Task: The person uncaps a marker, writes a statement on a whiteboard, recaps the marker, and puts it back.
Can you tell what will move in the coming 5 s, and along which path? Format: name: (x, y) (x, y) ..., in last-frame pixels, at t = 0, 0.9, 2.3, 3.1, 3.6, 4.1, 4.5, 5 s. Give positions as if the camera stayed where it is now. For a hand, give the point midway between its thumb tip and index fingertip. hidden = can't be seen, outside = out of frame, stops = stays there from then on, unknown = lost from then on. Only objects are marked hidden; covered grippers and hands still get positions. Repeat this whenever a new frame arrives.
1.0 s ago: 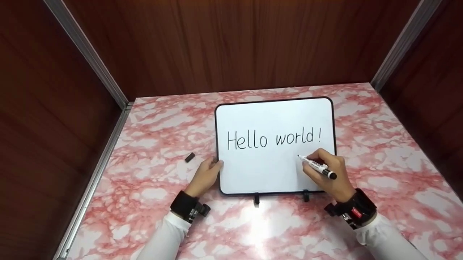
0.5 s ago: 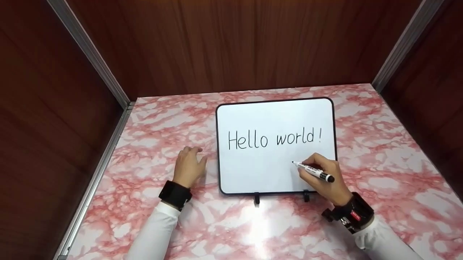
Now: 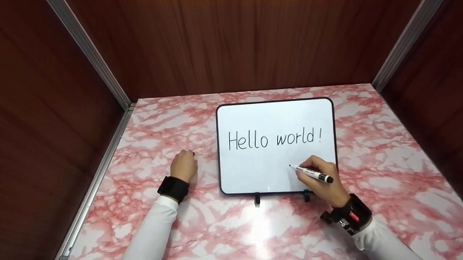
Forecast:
white whiteboard marker: (313, 173) (309, 174) (302, 175) (295, 178) (291, 178) (289, 186) (290, 194) (291, 198)
black marker cap: (193, 154) (193, 152) (259, 174) (266, 178) (265, 179) (266, 185) (269, 191) (270, 195)
left hand: (198, 156) (197, 151) (264, 173) (273, 178) (271, 179) (271, 183) (272, 191) (274, 194)
right hand: (302, 169) (298, 170) (300, 172) (295, 177) (292, 177) (288, 185) (287, 192) (284, 197)

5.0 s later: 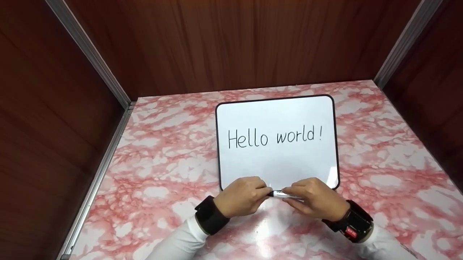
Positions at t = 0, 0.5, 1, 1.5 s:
white whiteboard marker: (291, 196) (292, 197) (308, 176) (350, 150)
black marker cap: (270, 194) (271, 194) (286, 169) (342, 133)
left hand: (274, 193) (276, 192) (261, 166) (217, 146)
right hand: (284, 195) (287, 195) (307, 175) (349, 149)

